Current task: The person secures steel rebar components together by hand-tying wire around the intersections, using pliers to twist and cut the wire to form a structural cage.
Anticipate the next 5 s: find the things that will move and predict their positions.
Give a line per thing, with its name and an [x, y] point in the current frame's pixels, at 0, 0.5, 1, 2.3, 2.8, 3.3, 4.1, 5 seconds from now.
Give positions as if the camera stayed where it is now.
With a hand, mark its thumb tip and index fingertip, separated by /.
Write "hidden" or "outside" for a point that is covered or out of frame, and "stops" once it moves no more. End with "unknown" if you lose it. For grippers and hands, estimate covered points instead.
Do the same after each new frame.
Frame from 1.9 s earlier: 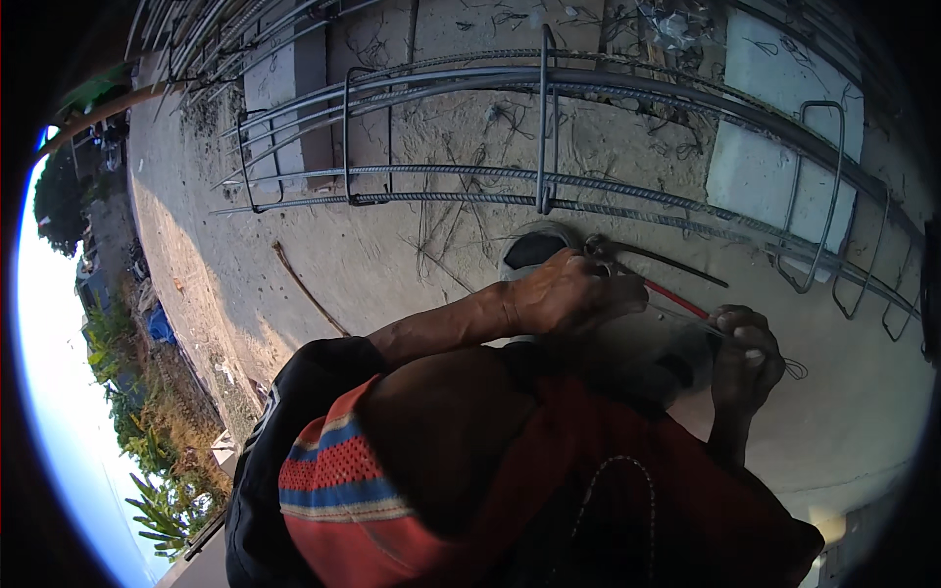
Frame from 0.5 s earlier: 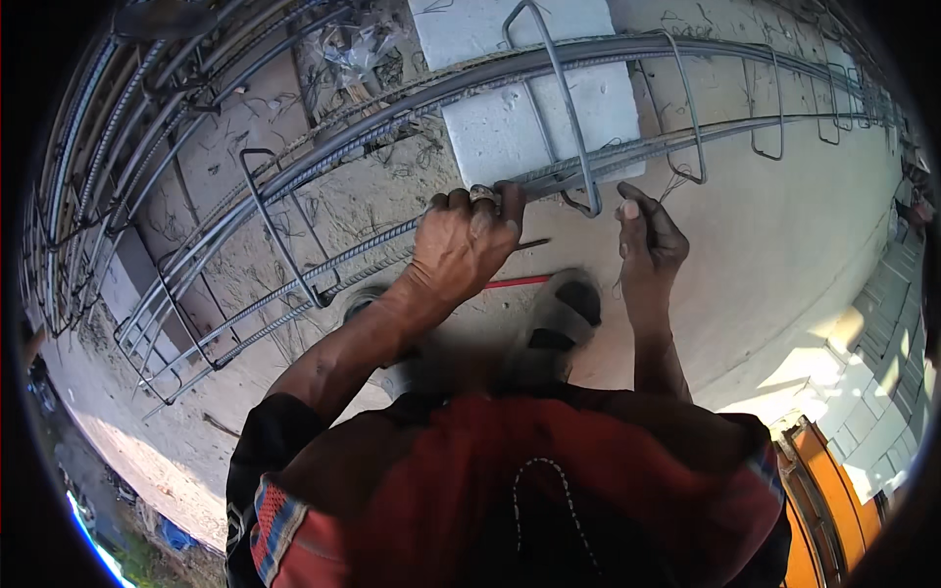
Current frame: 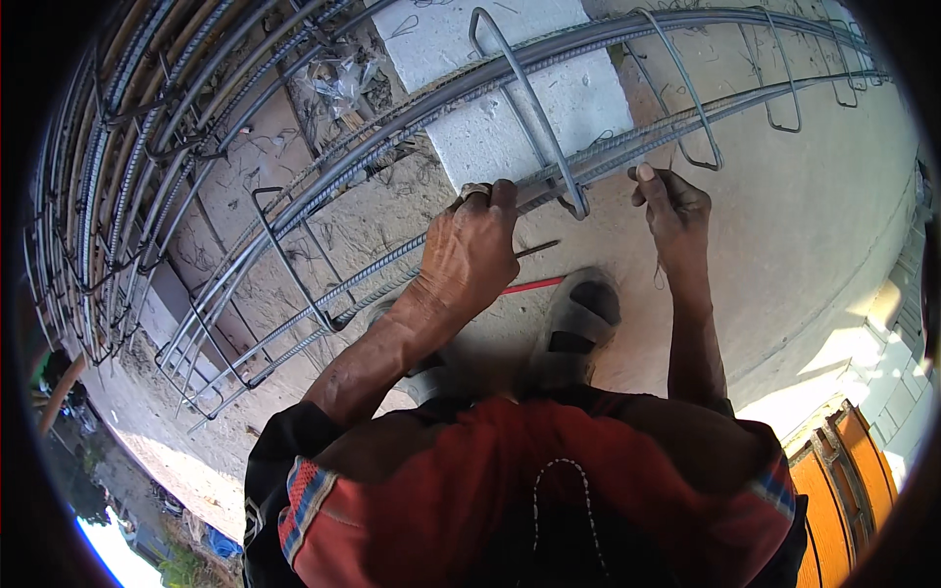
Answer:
folded tie wire: [657, 206] [645, 197] [619, 204] [602, 221] [586, 207] [585, 202] [591, 212] [582, 202]
long ribbed rebar rod: [532, 191] [545, 212] [541, 217] [540, 211] [531, 210] [539, 215] [549, 216] [542, 221]
left hand: [496, 222]/[500, 203] [601, 231]/[562, 206] [582, 221]/[549, 220] [585, 202]/[562, 217] [586, 207]/[552, 227] [588, 209]/[541, 232] [599, 210]/[555, 226] [591, 213]/[551, 233]
right hand: [646, 170]/[637, 174] [640, 210]/[612, 203] [659, 232]/[648, 203] [658, 250]/[646, 233] [602, 201]/[597, 196] [601, 194]/[599, 182] [585, 177]/[593, 162] [606, 177]/[632, 166]

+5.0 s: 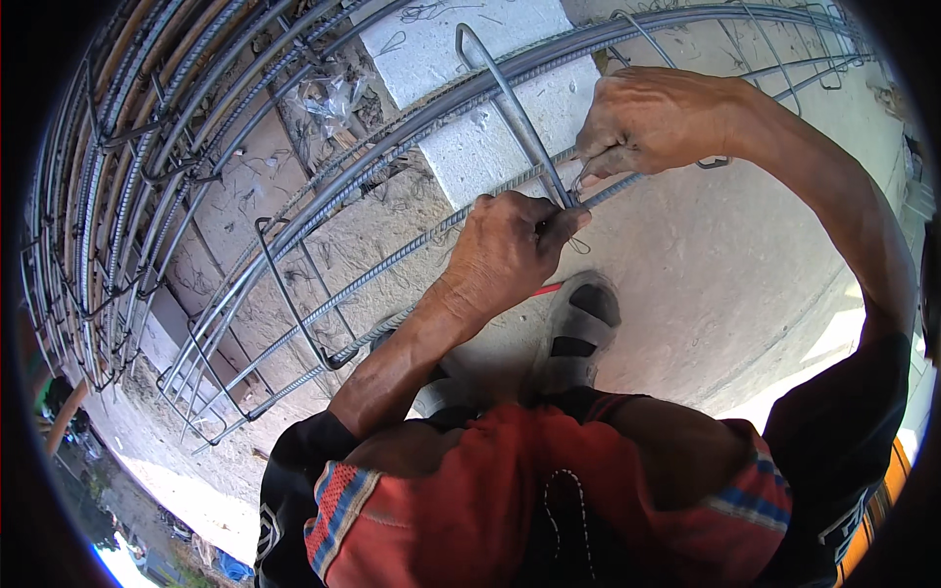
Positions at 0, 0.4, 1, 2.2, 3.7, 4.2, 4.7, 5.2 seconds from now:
pliers with one red handle: [544, 290] [544, 290] [544, 290] [544, 290] [501, 298] [538, 314] [677, 315] [652, 283]
folded tie wire: [576, 206] [591, 214] [562, 219] [568, 211] [652, 207] stops
left hand: [586, 216]/[547, 239] [594, 210]/[558, 224] [590, 218]/[545, 235] [533, 280]/[535, 251] [497, 313]/[503, 286] [580, 406]/[580, 391] [694, 315]/[689, 301] [668, 267]/[680, 272]
right hand: [598, 180]/[622, 167] [632, 208]/[632, 200] [561, 276]/[571, 253] [603, 210]/[614, 233] [604, 281]/[585, 269] [637, 381]/[632, 359] [740, 407]/[739, 395] [735, 371]/[735, 344]

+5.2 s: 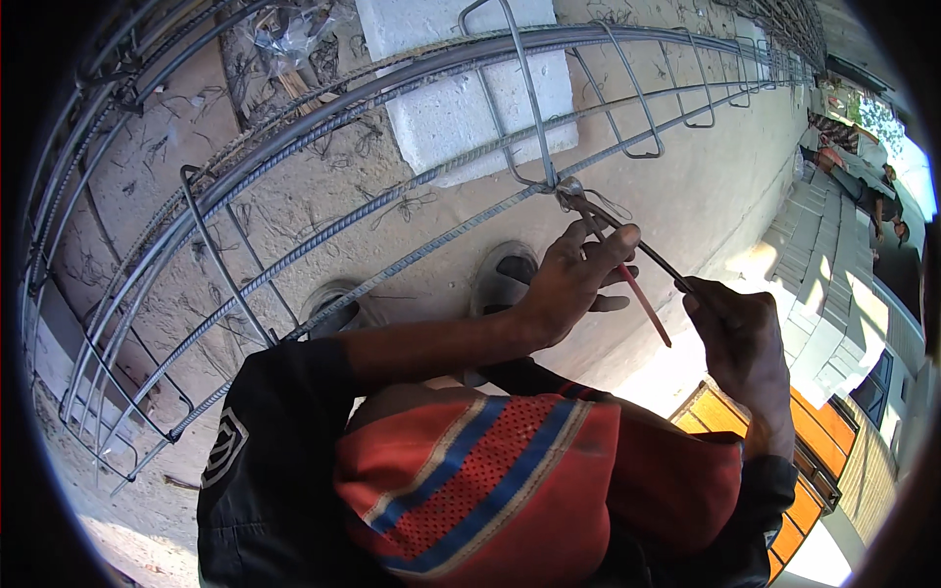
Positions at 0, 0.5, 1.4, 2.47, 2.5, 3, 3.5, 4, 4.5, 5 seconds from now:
pliers with one red handle: [617, 243] [617, 243] [614, 257] [612, 246] [605, 247] [602, 250] [600, 252] [611, 256] [603, 259] [597, 255]
folded tie wire: [591, 194] [594, 196] [583, 194] [593, 204] [584, 205] [584, 204] [577, 207] [562, 204] stops
left hand: [625, 230]/[620, 237] [637, 233]/[635, 232] [599, 208]/[639, 211] [606, 251]/[616, 236] [607, 248]/[617, 237] [594, 219]/[616, 236] [601, 247]/[609, 238] [594, 208]/[617, 232] [598, 209]/[617, 241] [594, 217]/[616, 248]
right hand: [692, 305]/[689, 286] [688, 336]/[680, 298] [639, 380]/[639, 338] [666, 290]/[642, 292] [667, 291]/[643, 294] [666, 291]/[639, 295] [658, 288]/[632, 274] [661, 286]/[631, 286] [657, 318]/[602, 345] [643, 312]/[617, 373]

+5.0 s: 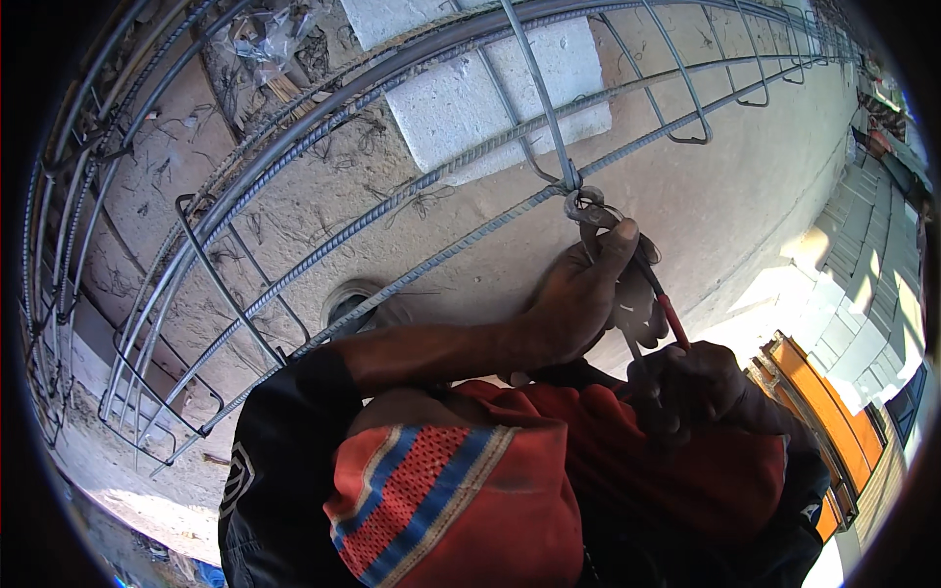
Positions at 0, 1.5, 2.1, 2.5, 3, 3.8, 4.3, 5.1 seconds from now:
pliers with one red handle: [625, 272] [617, 286] [614, 279] [640, 251] [640, 287] [651, 283] [653, 273] [701, 260]
folded tie wire: [588, 200] [571, 195] [574, 194] [571, 190] [583, 194] [580, 185] [570, 185] [570, 185]
left hand: [626, 222]/[651, 257] [624, 225]/[649, 226] [634, 224]/[655, 237] [662, 225]/[663, 238] [671, 228]/[659, 268] [660, 199]/[647, 245] [614, 195]/[652, 201] [568, 221]/[582, 209]
right hand: [673, 337]/[637, 400] [672, 348]/[622, 333] [659, 317]/[650, 397] [678, 316]/[694, 324] [700, 322]/[632, 390] [695, 380]/[628, 365] [686, 351]/[661, 339] [759, 329]/[738, 297]

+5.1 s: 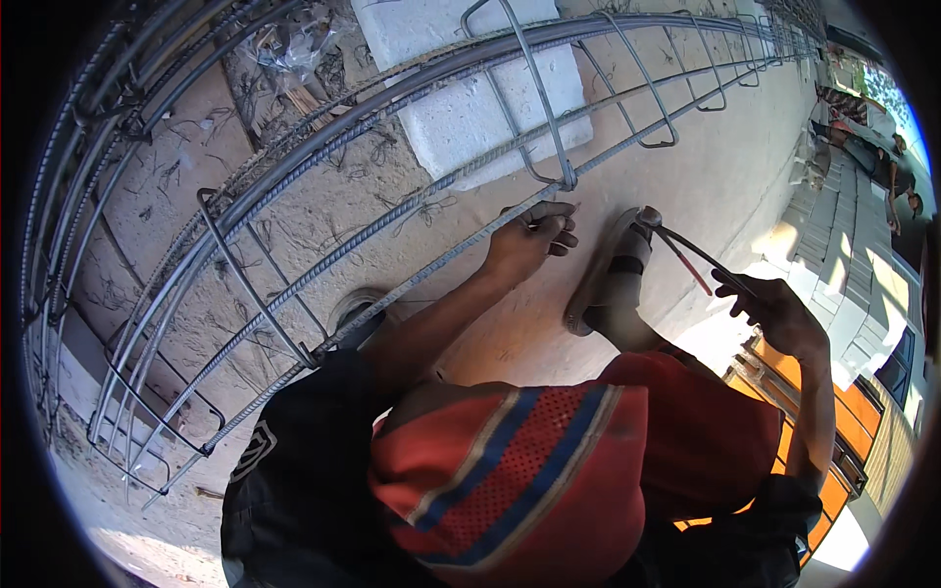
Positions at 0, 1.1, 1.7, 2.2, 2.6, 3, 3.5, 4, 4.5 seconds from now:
pliers with one red handle: [684, 250] [630, 170] stops
folded tie wire: hidden [324, 411] [305, 356] [304, 411] [290, 423] [323, 439] [520, 293] [746, 154] [645, 126]
left hand: [564, 224]/[575, 212] [453, 288]/[439, 285] [350, 354]/[337, 349] [303, 429]/[285, 410] [283, 460]/[272, 441] [314, 486]/[305, 467] [479, 309]/[489, 278] [601, 172]/[574, 156] [648, 70]/[621, 64]
right hand: [744, 300]/[721, 277] [620, 215]/[619, 205] [613, 232]/[609, 225] [559, 278]/[552, 263] [605, 252]/[597, 235] [579, 272]/[567, 254] [587, 291]/[574, 272] [716, 190]/[702, 186] [639, 153]/[647, 139]

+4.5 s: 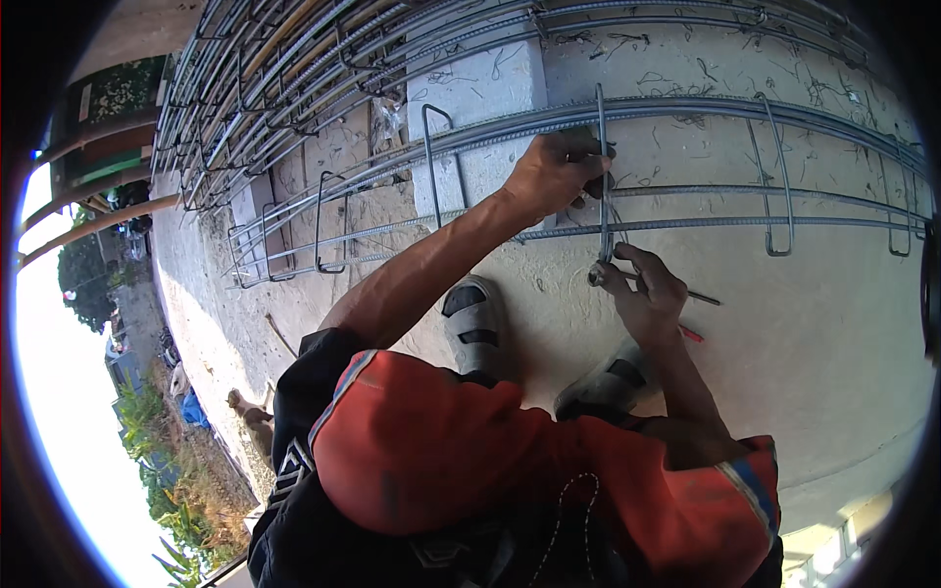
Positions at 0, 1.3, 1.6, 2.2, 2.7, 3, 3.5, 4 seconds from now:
folded tie wire: [620, 235] [674, 210] [652, 208] [631, 197] [646, 198] [745, 231] [696, 225] hidden
rectangular steel stirrup: [604, 173] [645, 160] [648, 161] [644, 161] [662, 162] [655, 153] [674, 155] [700, 152]
left hand: [608, 163]/[604, 160] [395, 123]/[417, 118] [568, 254]/[559, 197] [535, 254]/[534, 232] [585, 252]/[584, 208] [658, 253]/[647, 204] [687, 251]/[668, 241] [692, 256]/[691, 249]
right hand: [610, 266]/[620, 252] [660, 245]/[671, 227] [661, 245]/[675, 228] [666, 243]/[673, 223] [677, 248]/[686, 227] [716, 277]/[723, 263] [687, 278]/[689, 272] [728, 293]/[733, 297]

